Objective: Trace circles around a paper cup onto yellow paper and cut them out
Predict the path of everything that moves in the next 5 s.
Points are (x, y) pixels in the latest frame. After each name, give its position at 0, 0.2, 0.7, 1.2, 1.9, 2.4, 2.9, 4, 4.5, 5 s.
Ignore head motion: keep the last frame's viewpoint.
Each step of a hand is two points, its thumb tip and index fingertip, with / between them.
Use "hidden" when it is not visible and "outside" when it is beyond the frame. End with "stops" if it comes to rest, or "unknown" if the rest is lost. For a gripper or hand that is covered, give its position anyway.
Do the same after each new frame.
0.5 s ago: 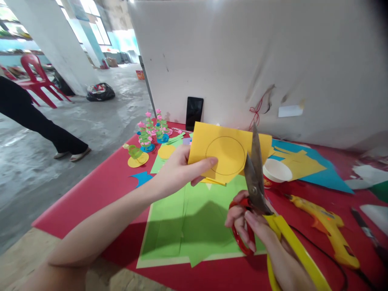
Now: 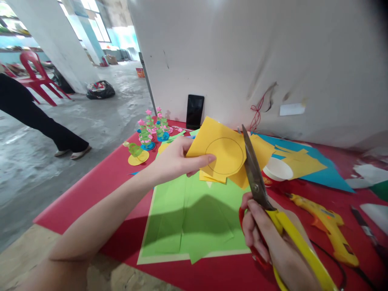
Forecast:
yellow paper with traced circle: (224, 156) (223, 146) (221, 148) (223, 158) (222, 148) (223, 157) (222, 152) (223, 151) (227, 148) (226, 154)
left hand: (216, 158)/(198, 171) (211, 136)/(209, 148) (223, 154)/(220, 156) (223, 163)/(221, 161) (218, 146)/(208, 162) (218, 155)/(206, 168) (231, 161)/(226, 175) (219, 155)/(206, 170) (230, 160)/(226, 176) (227, 165)/(211, 181)

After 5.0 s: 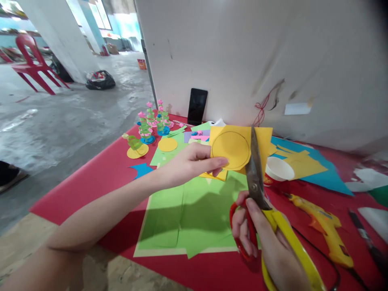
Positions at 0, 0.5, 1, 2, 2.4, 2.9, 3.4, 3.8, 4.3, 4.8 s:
large scissors with red and yellow handles: (259, 201) (257, 203) (256, 203) (255, 203) (256, 202) (254, 203) (258, 190) (260, 181) (267, 180) (283, 189)
yellow paper with traced circle: (230, 150) (228, 143) (229, 150) (227, 149) (228, 144) (224, 152) (219, 156) (213, 151) (232, 176) (245, 189)
yellow paper offcut with round hole: hidden hidden hidden hidden hidden hidden (218, 175) (209, 187) stops
left hand: (231, 161)/(213, 178) (221, 143)/(209, 158) (223, 150)/(208, 164) (223, 155)/(208, 170) (223, 150)/(211, 163) (219, 155)/(203, 167) (215, 158)/(197, 166) (210, 152)/(195, 160) (228, 176)/(212, 183) (241, 187)/(223, 198)

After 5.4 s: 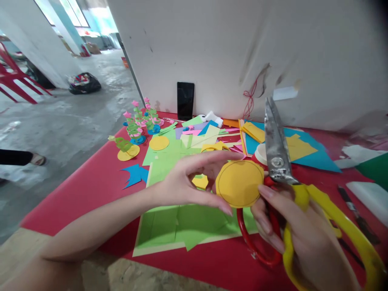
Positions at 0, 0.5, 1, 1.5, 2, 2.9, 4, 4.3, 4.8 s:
large scissors with red and yellow handles: (283, 179) (284, 179) (283, 180) (278, 182) (261, 181) (235, 180) stops
yellow paper with traced circle: (240, 184) (240, 184) (239, 183) (233, 183) (225, 173) (236, 191) (234, 192) (238, 199) (245, 189)
left hand: (228, 221)/(244, 158) (227, 219)/(242, 159) (229, 222)/(239, 152) (237, 191)/(227, 205) (228, 177)/(213, 196) (238, 194)/(225, 216) (236, 196)/(217, 214) (239, 205)/(223, 219) (230, 182)/(238, 187)
right hand: (257, 183)/(268, 235) (254, 183)/(264, 231) (255, 184)/(267, 234) (247, 183)/(258, 230) unknown

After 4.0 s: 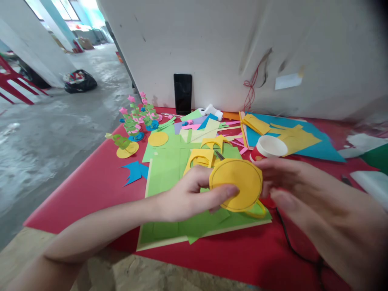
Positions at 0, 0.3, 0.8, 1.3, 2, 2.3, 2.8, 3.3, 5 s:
yellow paper with traced circle: (236, 185) (240, 192) (247, 182) (250, 212) (244, 174) (243, 178) (253, 175) (251, 175) (249, 211)
left hand: (238, 190)/(219, 209) (241, 199)/(225, 213) (231, 176)/(239, 181) (233, 194)/(245, 205) (235, 176)/(235, 179) (240, 181)/(241, 185) (227, 169)/(237, 154) (227, 170)/(233, 158) (248, 229)/(247, 247)
right hand: (260, 190)/(254, 168) (261, 179)/(262, 185) (277, 179)/(273, 181) (251, 197)/(260, 210) (246, 189)/(246, 183) (247, 186)/(251, 196) (255, 178)/(258, 187) (256, 180)/(259, 190) (269, 215)/(286, 223)

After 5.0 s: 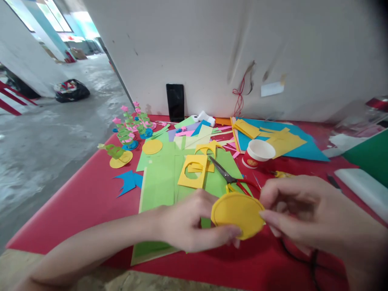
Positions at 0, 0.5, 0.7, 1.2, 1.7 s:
yellow paper with traced circle: (238, 215) (252, 250) (250, 243) (250, 234) (241, 218)
left hand: (238, 233)/(238, 252) (251, 272)/(241, 274) (248, 260)/(238, 274) (245, 249)/(236, 266) (241, 217)/(223, 249)
right hand: (257, 218)/(271, 225) (266, 250)/(279, 252) unknown

